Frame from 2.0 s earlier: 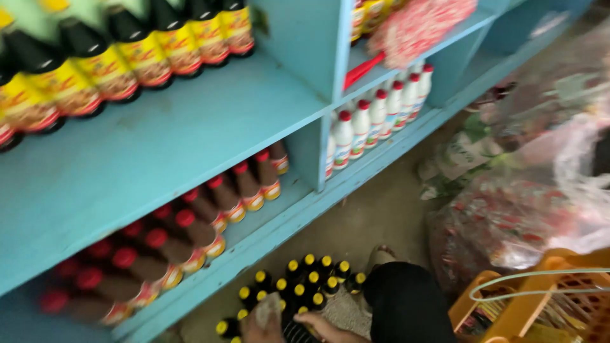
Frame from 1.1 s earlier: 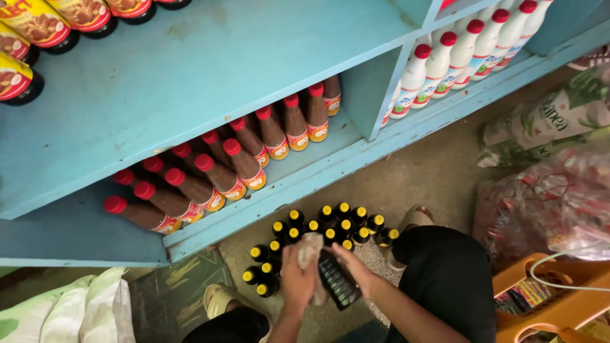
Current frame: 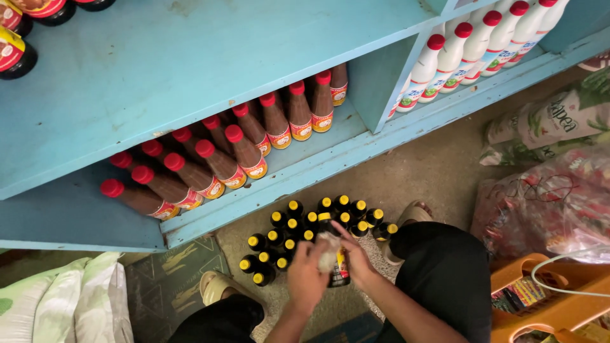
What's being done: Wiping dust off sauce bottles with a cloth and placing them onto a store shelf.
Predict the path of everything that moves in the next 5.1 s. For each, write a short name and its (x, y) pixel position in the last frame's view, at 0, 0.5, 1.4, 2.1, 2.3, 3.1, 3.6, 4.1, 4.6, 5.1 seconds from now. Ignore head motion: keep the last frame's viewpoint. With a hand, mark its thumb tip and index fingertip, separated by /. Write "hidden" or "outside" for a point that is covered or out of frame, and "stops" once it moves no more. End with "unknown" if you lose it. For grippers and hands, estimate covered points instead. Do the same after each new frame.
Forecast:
dark sauce bottle with yellow cap and label: (335, 257) (335, 261) (341, 247) (336, 265) (323, 269) (336, 268) (333, 270) (332, 265) (336, 260) (339, 263)
beige wiping cloth: (328, 253) (317, 246) (343, 271) (326, 254) (299, 241) (324, 254) (312, 249) (301, 246) stops
left hand: (325, 266)/(329, 246) (320, 256)/(317, 235) (342, 280)/(346, 261) (321, 265)/(323, 242) (303, 249)/(299, 231) (320, 266)/(320, 241) (305, 262)/(311, 238) (302, 246)/(299, 231) (306, 250)/(302, 235) (305, 250)/(303, 233)
right hand: (339, 240)/(331, 221) (338, 240)/(329, 226) (351, 231)/(334, 240) (338, 235)/(322, 245) (323, 248)/(316, 244) (336, 239)/(324, 233) (330, 248)/(321, 235) (333, 239)/(318, 235) (339, 235)/(330, 248) (339, 235)/(328, 247)

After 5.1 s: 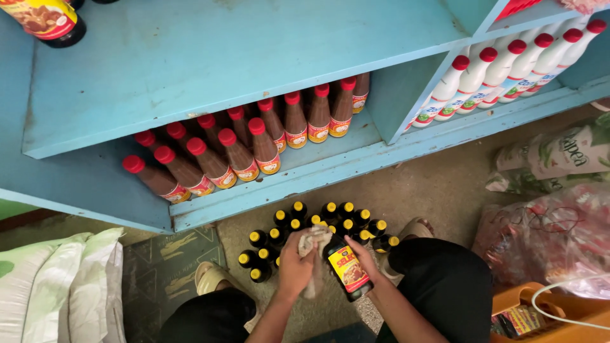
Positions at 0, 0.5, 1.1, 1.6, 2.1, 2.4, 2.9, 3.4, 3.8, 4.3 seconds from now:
dark sauce bottle with yellow cap and label: (346, 266) (342, 261) (339, 261) (342, 262) (336, 269) (349, 257) (351, 261) (352, 255) (354, 264) (354, 262)
beige wiping cloth: (313, 246) (343, 271) (336, 257) (343, 266) (315, 251) (336, 269) (341, 274) (329, 265) (333, 258) (332, 253)
left hand: (316, 248)/(314, 232) (339, 274)/(344, 257) (329, 269)/(338, 249) (334, 273)/(345, 254) (320, 249)/(315, 238) (339, 273)/(335, 254) (345, 279)/(338, 258) (335, 265)/(330, 249) (336, 265)/(330, 247) (334, 262)/(330, 242)
right hand: (348, 238)/(336, 249) (348, 238)/(338, 243) (344, 242)/(340, 227) (344, 244)/(341, 231) (343, 241)/(331, 247) (354, 233)/(342, 248) (350, 235)/(331, 243) (357, 230)/(344, 241) (353, 233)/(344, 249) (354, 233)/(345, 243)

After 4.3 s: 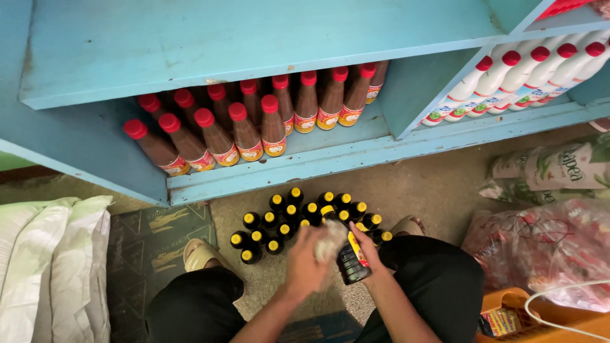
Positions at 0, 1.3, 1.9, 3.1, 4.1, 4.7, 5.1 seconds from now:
dark sauce bottle with yellow cap and label: (348, 252) (342, 249) (339, 246) (349, 225) (343, 236) (324, 265) (330, 275)
beige wiping cloth: (329, 242) (317, 236) (318, 238) (324, 243) (296, 223) (311, 234) (307, 240)
left hand: (329, 251)/(328, 231) (323, 240)/(319, 223) (325, 246)/(322, 230) (326, 254)/(323, 236) (300, 227)/(296, 212) (312, 243)/(315, 228) (314, 241)/(316, 231)
right hand: (351, 224)/(341, 234) (348, 226)/(333, 235) (350, 227)/(341, 232) (363, 219)/(352, 216) (352, 227)/(335, 226) (320, 274)/(317, 250) (324, 270)/(313, 258)

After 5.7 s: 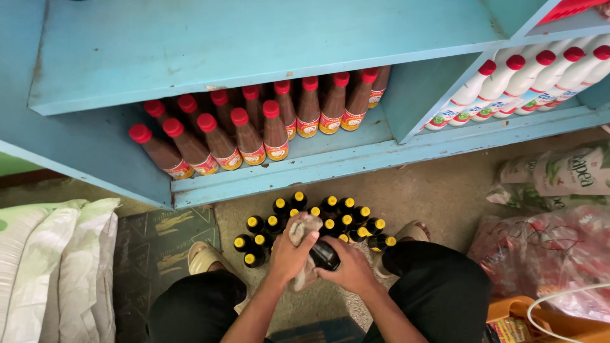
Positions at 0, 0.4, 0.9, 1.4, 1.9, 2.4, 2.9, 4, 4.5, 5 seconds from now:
dark sauce bottle with yellow cap and label: (327, 259) (326, 266) (327, 271) (328, 275) (332, 261) (335, 265) (328, 261) (327, 256) (332, 258) (340, 248)
beige wiping cloth: (304, 234) (305, 240) (304, 241) (304, 243) (295, 232) (325, 246) (307, 237) (306, 237) (320, 244) (349, 270)
left hand: (313, 237)/(308, 219) (316, 238)/(304, 231) (313, 240)/(309, 229) (311, 243)/(312, 232) (287, 222)/(295, 217) (330, 256)/(325, 240) (309, 237)/(306, 229) (311, 238)/(307, 228) (325, 252)/(320, 237) (346, 271)/(347, 262)
right hand: (322, 273)/(324, 238) (318, 280)/(319, 247) (317, 281)/(317, 251) (319, 284)/(315, 255) (336, 248)/(325, 235) (341, 241)/(328, 249) (328, 250)/(323, 242) (328, 249)/(328, 233) (333, 244)/(328, 234) (352, 237)/(337, 244)

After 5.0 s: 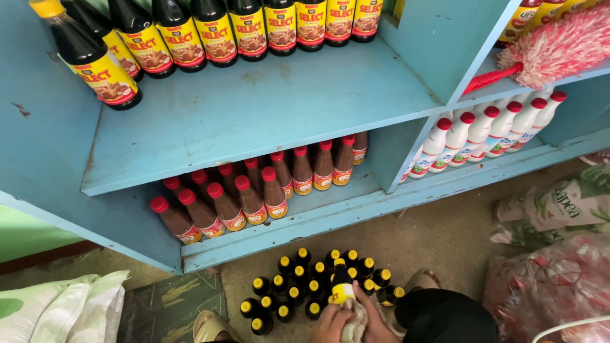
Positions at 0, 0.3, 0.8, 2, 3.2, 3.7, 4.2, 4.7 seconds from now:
dark sauce bottle with yellow cap and label: (344, 300) (335, 316) (342, 311) (336, 317) (344, 303) (364, 288) (367, 287) (365, 279)
beige wiping cloth: (355, 322) (312, 291) (327, 303) (310, 286) (318, 298) (323, 300) (335, 300) (341, 309)
left hand: (351, 324)/(352, 314) (316, 292)/(311, 284) (333, 306)/(328, 296) (316, 291)/(308, 278) (320, 294)/(320, 294) (328, 303)/(325, 294) (339, 317)/(333, 297) (338, 326)/(340, 305)
right hand: (354, 287)/(341, 297) (338, 297)/(329, 305) (347, 290)/(338, 297) (340, 298)/(331, 300) (350, 291)/(343, 288) (376, 279)/(367, 279) (382, 277)/(366, 276) (382, 272)/(363, 272)

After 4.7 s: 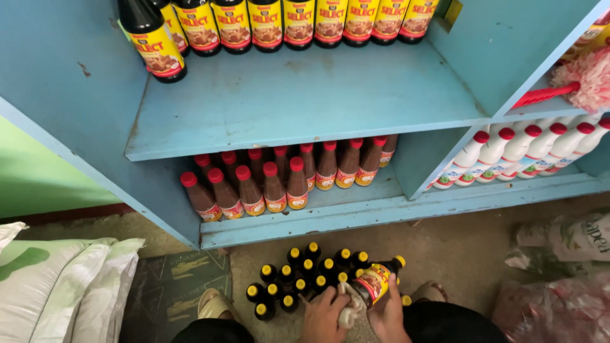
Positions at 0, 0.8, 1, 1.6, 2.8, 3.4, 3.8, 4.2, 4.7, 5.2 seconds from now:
dark sauce bottle with yellow cap and label: (376, 281) (364, 290) (352, 303) (349, 316) (341, 327) (347, 297) (282, 162) (209, 74) (205, 45) (200, 39)
beige wiping cloth: (350, 305) (329, 285) (344, 298) (328, 291) (309, 283) (330, 287) (235, 179) (195, 127) (205, 101) (203, 101)
left hand: (345, 321)/(350, 301) (335, 295)/(330, 279) (349, 307)/(343, 289) (333, 288)/(331, 278) (313, 273)/(315, 270) (342, 312)/(332, 274) (257, 191)/(232, 155) (215, 111)/(184, 92) (204, 92)/(188, 86) (206, 83)/(189, 83)
right hand: (394, 277)/(374, 273) (380, 281)/(364, 276) (367, 283)/(350, 284) (357, 294)/(342, 289) (343, 304)/(334, 295) (349, 304)/(351, 269) (261, 199)/(277, 138) (201, 89)/(217, 52) (207, 79)/(217, 57) (219, 81)/(220, 58)

